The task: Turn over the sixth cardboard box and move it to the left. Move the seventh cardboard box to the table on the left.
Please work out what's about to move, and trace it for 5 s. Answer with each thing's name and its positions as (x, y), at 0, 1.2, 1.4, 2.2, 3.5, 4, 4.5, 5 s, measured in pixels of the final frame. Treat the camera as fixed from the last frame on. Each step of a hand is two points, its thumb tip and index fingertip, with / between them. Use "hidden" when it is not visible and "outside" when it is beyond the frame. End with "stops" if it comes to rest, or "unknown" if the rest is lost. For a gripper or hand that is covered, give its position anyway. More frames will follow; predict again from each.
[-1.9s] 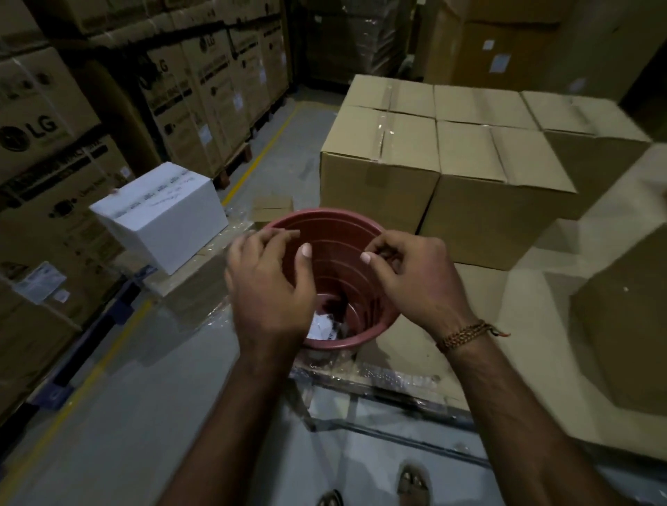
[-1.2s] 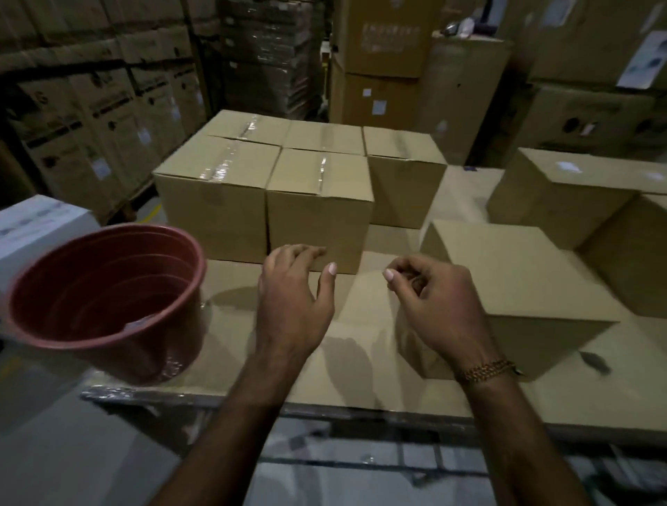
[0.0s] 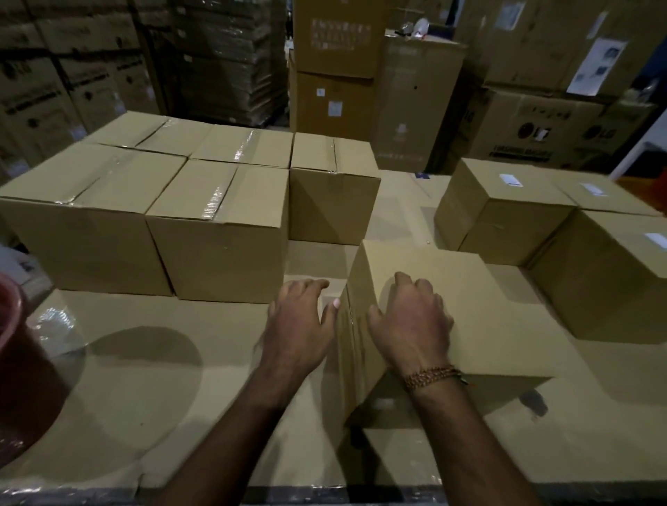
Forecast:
taped brown cardboard box: (438, 332) (437, 311) (436, 303) (376, 264) (337, 234) stops
left hand: (336, 296)/(326, 277) (398, 280)/(374, 262) (419, 298)/(380, 264) (303, 202)/(295, 199) (290, 226)/(286, 204) (288, 228)/(284, 204) (319, 213)/(308, 190) (462, 216)/(448, 194)
right hand: (370, 303)/(394, 283) (487, 284)/(483, 266) (480, 280)/(479, 264) (432, 238)/(431, 229) (390, 206)/(391, 199) (391, 204)/(388, 206) (404, 199)/(411, 189) (516, 225)/(511, 222)

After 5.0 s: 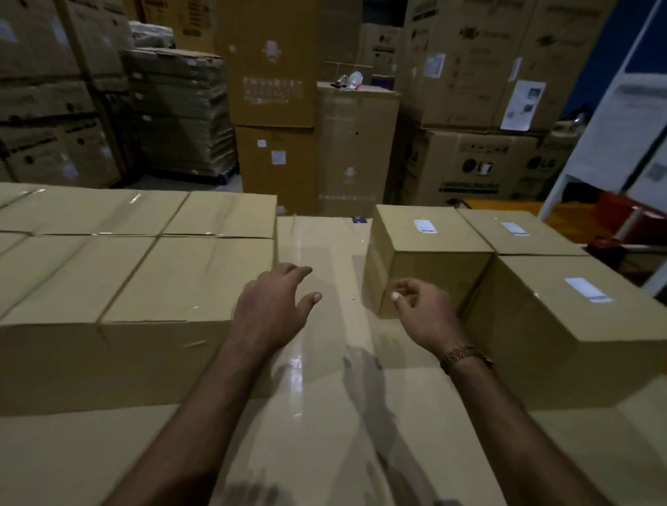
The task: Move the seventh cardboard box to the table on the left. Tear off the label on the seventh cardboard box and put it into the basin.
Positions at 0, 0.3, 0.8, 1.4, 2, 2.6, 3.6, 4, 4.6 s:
taped brown cardboard box: (427, 259) (427, 259) (418, 258) (405, 267) (413, 311) (333, 464) outside outside outside
white barcode label: (425, 225) (425, 225) (425, 225) (414, 232) (422, 278) (310, 466) outside outside outside
left hand: (319, 291)/(308, 262) (399, 276)/(382, 256) (411, 225)/(391, 214) (391, 237)/(380, 240) (380, 296)/(361, 291) outside/(173, 484) outside outside outside/(64, 451)
right hand: (397, 292)/(395, 287) (460, 273)/(457, 268) (461, 228)/(466, 226) (448, 240)/(451, 235) (480, 282)/(505, 275) outside/(461, 498) outside outside/(216, 480) (140, 493)/(163, 465)

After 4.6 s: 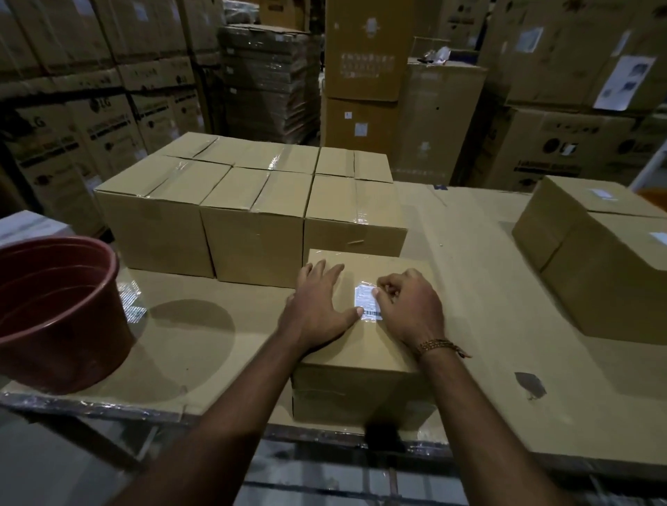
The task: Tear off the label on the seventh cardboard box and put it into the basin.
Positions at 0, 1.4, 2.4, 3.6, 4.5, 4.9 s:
left hand: (362, 309)/(340, 260) (329, 290)/(321, 263) stops
right hand: (377, 287)/(381, 281) (384, 282)/(384, 288) (375, 290)/(374, 290) (369, 297)/(376, 296) (366, 296)/(374, 296) (363, 304)/(370, 293)

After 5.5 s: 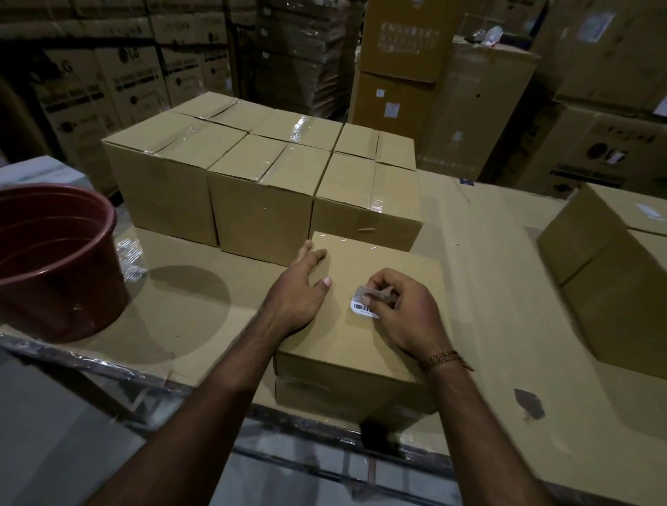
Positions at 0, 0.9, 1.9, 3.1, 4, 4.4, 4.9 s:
taped brown cardboard box: (361, 330) (360, 329) (358, 329) (352, 331) (342, 331) (344, 327) (396, 328)
white barcode label: (367, 300) (368, 294) (367, 297) (367, 300) (362, 297) (366, 295) (310, 260)
left hand: (327, 279)/(323, 247) (327, 278)/(323, 248) (328, 277)/(323, 247) (327, 279)/(324, 247) (327, 279)/(325, 248) (326, 279)/(323, 250) (242, 251)/(245, 226)
right hand: (363, 297)/(371, 293) (363, 306)/(376, 299) (362, 303)/(372, 304) (361, 303)/(367, 299) (365, 300)/(368, 294) (377, 292)/(372, 293) (297, 261)/(297, 255)

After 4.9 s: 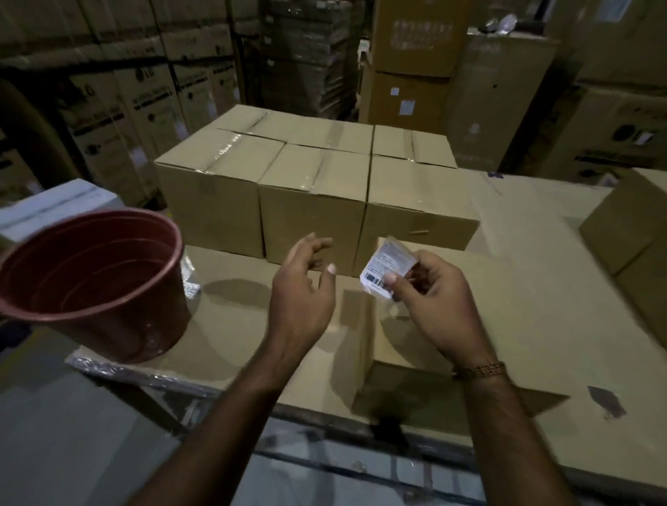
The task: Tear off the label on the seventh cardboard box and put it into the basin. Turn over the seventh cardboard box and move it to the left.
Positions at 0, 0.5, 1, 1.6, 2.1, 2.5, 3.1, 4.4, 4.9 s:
taped brown cardboard box: (448, 339) (448, 339) (448, 339) (448, 339) (448, 339) (448, 339) (448, 339) (443, 307) (480, 322)
white barcode label: (387, 268) (219, 245) (134, 262) (118, 272) (144, 291) (144, 291) (144, 291) hidden hidden
left hand: (331, 264)/(333, 239) (97, 232)/(93, 209) (25, 244)/(12, 232) (19, 258)/(18, 245) (17, 261)/(22, 249) (35, 252)/(29, 236) (220, 272)/(212, 244) (396, 334)/(389, 311) (501, 345)/(473, 313)
right hand: (391, 272)/(391, 266) (209, 243)/(202, 246) (113, 250)/(118, 249) (93, 263)/(100, 259) (130, 245)/(124, 243) (117, 237)/(115, 237) (258, 255)/(259, 259) (499, 341)/(491, 305) outside

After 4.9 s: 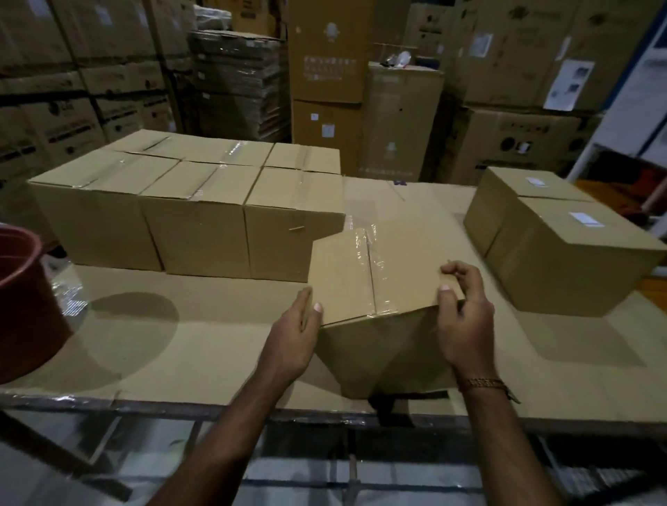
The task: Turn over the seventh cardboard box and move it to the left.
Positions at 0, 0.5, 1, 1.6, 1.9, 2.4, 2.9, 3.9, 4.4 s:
taped brown cardboard box: (384, 311) (425, 317) (419, 287) (398, 243) (397, 224) (395, 194) (384, 179) (377, 174) (378, 174)
left hand: (318, 303)/(307, 283) (373, 297)/(363, 270) (373, 272)/(363, 251) (373, 236)/(363, 229) (361, 213)/(355, 203) (349, 175)/(336, 166) (343, 172)/(337, 162) (341, 174)/(336, 163) (343, 167)/(340, 155)
right hand: (450, 285)/(446, 269) (505, 323)/(497, 307) (484, 295)/(477, 279) (419, 242)/(450, 228) (412, 222)/(441, 211) (403, 192)/(426, 184) (392, 172)/(410, 169) (383, 168)/(403, 165) (386, 164)/(410, 151)

